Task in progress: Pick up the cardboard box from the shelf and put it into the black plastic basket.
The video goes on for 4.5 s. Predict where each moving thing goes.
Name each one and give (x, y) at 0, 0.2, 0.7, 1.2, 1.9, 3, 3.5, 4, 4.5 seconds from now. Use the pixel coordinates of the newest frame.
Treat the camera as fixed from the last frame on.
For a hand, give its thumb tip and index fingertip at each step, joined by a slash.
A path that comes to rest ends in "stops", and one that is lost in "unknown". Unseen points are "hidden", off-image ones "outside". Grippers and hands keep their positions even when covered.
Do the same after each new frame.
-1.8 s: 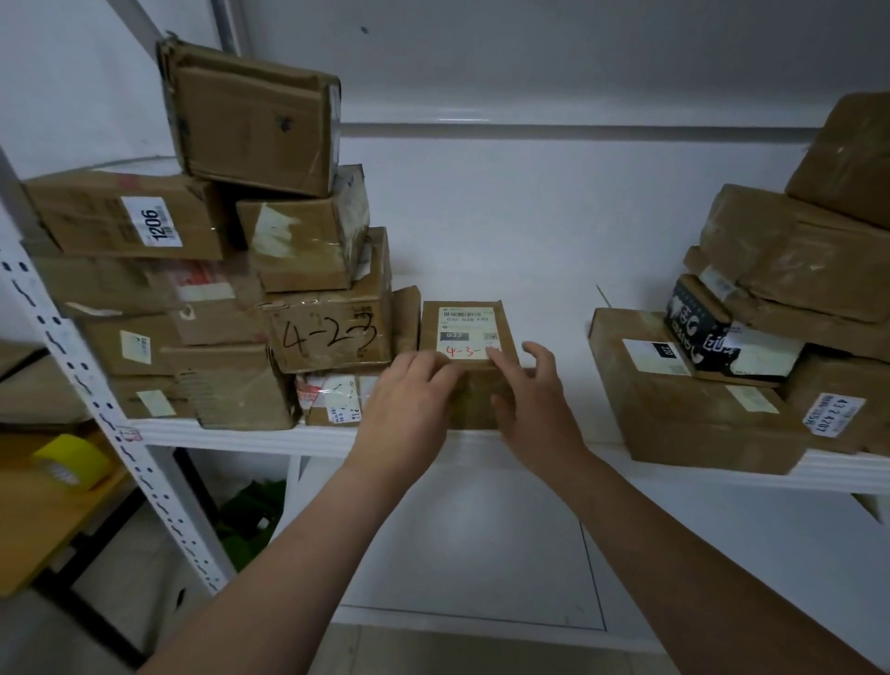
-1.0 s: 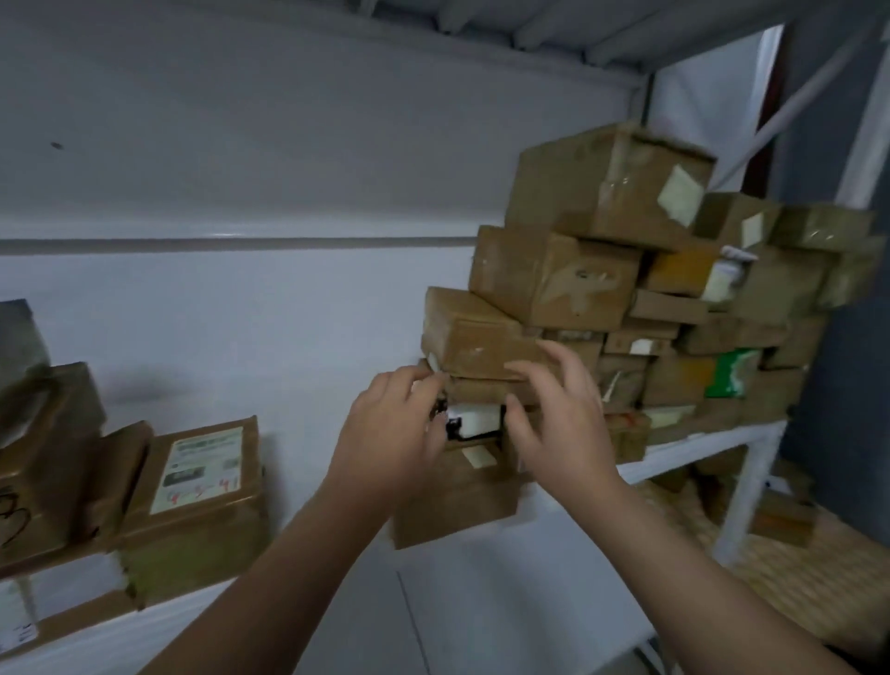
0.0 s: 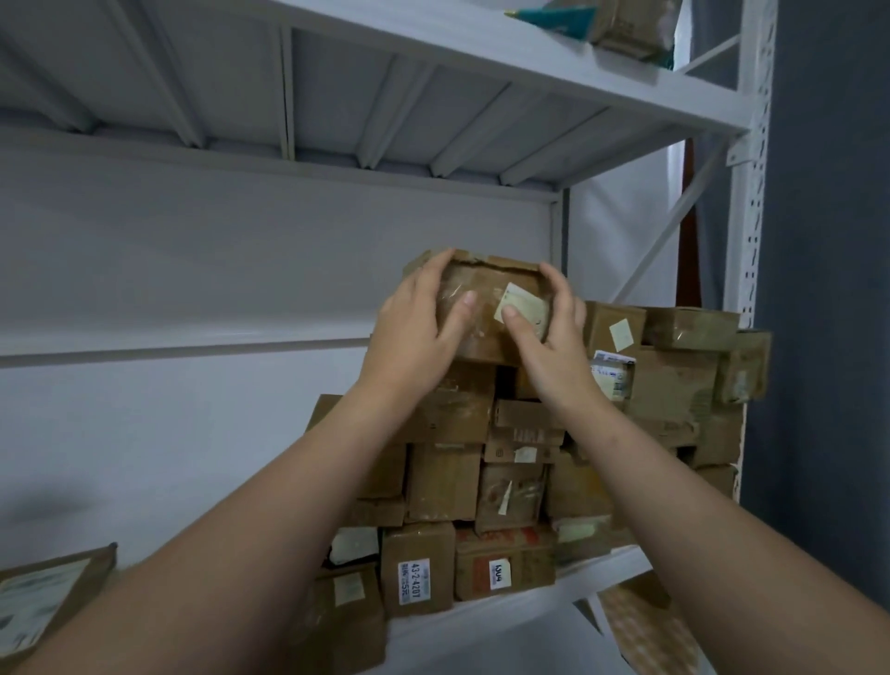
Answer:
cardboard box labeled 122: (480, 306) (480, 302) (315, 265) (37, 445) (86, 494) (153, 596) outside outside outside
left hand: (469, 291)/(448, 242) (432, 272)/(393, 226) (203, 317)/(212, 284) outside outside outside outside outside outside
right hand: (505, 306)/(540, 259) (493, 319)/(561, 248) (302, 361)/(386, 265) outside/(43, 504) outside/(109, 572) outside/(234, 622) outside unknown

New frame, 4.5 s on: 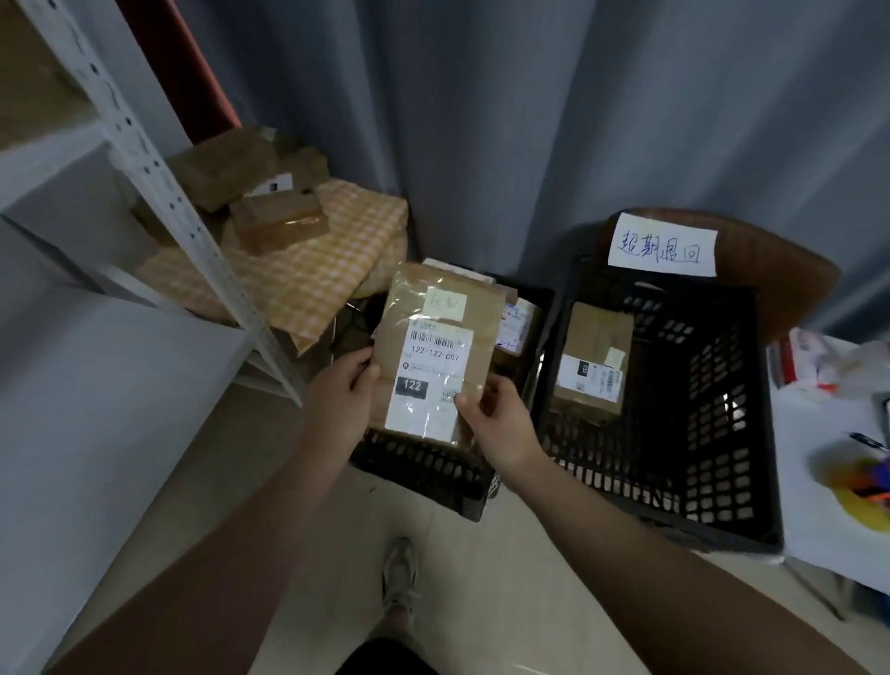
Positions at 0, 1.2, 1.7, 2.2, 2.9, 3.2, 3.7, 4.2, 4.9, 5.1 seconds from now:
cardboard box labeled 122: (435, 355) (462, 378) (448, 380) (452, 392) (474, 373) stops
left hand: (374, 362)/(375, 344) (429, 374)/(434, 376) (418, 358)/(416, 346) (406, 371)/(407, 369) (414, 374)/(418, 360) (413, 376)/(417, 358) (401, 356)/(401, 340) (237, 332)/(226, 291) unknown
right hand: (459, 393)/(478, 373) (430, 390)/(486, 362) (432, 418)/(453, 346) (433, 424)/(439, 356) (477, 399)/(458, 354) (454, 394)/(457, 356) (468, 369)/(461, 343) (327, 291)/(323, 275) unknown

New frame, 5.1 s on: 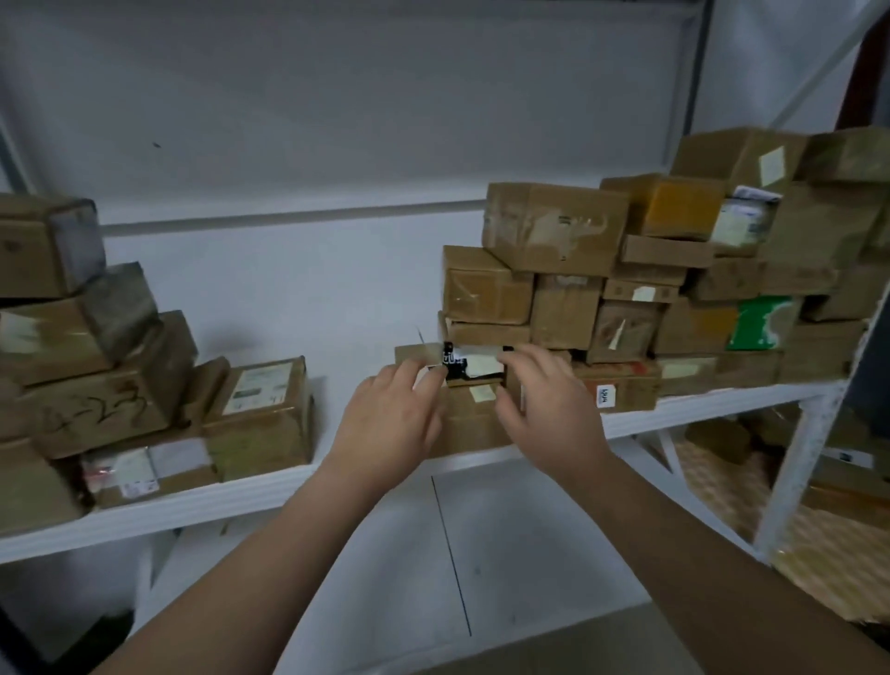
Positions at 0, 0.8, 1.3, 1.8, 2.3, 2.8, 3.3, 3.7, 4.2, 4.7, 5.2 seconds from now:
cardboard box labeled 070 with blue writing: (555, 228) (542, 194) (443, 191) (300, 178) (296, 222) (306, 228) (403, 314) (710, 461) outside outside outside
left hand: (434, 406)/(438, 367) (484, 276)/(471, 260) (410, 197)/(398, 205) (246, 239)/(247, 212) (292, 270)/(256, 245) (288, 273)/(249, 240) (382, 367)/(345, 323) (664, 508)/(617, 432) outside outside outside
right hand: (501, 389)/(501, 358) (546, 274)/(555, 166) (454, 270)/(448, 211) (341, 238)/(362, 188) (329, 274)/(372, 223) (341, 286)/(361, 240) (436, 368)/(475, 333) (726, 529)/(787, 507) outside outside outside

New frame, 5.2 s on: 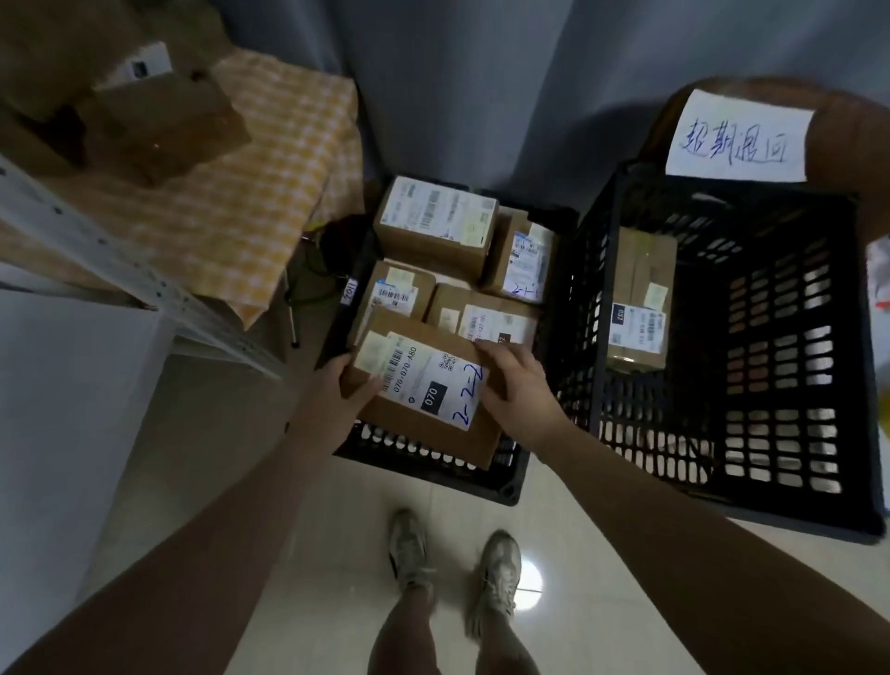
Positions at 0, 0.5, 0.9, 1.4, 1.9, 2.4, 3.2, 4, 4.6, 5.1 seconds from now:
cardboard box labeled 070 with blue writing: (424, 384) (428, 407) (445, 416) (452, 409) (455, 410) (454, 429) stops
left hand: (384, 376)/(367, 358) (392, 409)/(371, 387) (404, 424)/(390, 400) (413, 409)/(406, 392) (409, 418)/(407, 396) (383, 422)/(388, 394) unknown
right hand: (475, 383)/(477, 336) (455, 464)/(468, 371) (458, 442)/(480, 368) (462, 457)/(467, 378) (464, 449)/(457, 397) (481, 419)/(472, 396) unknown

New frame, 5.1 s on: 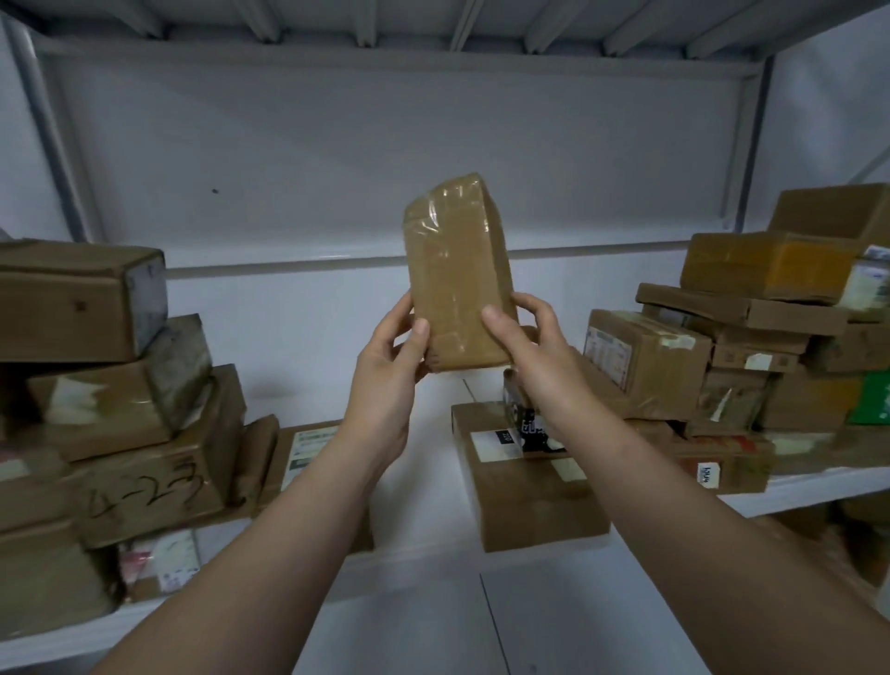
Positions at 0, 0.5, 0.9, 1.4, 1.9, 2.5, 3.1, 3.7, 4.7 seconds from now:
cardboard box labeled 15H: (459, 274) (369, 309) (360, 327) (404, 422) (425, 350) (880, 484) outside outside outside
left hand: (428, 322)/(423, 288) (374, 347)/(343, 307) (372, 365)/(329, 318) (400, 430)/(400, 354) (403, 358)/(389, 344) (787, 475)/(731, 439) outside outside outside
right hand: (484, 301)/(502, 293) (433, 307)/(445, 278) (395, 373)/(442, 293) (423, 395)/(398, 309) (479, 337)/(499, 326) outside outside outside outside

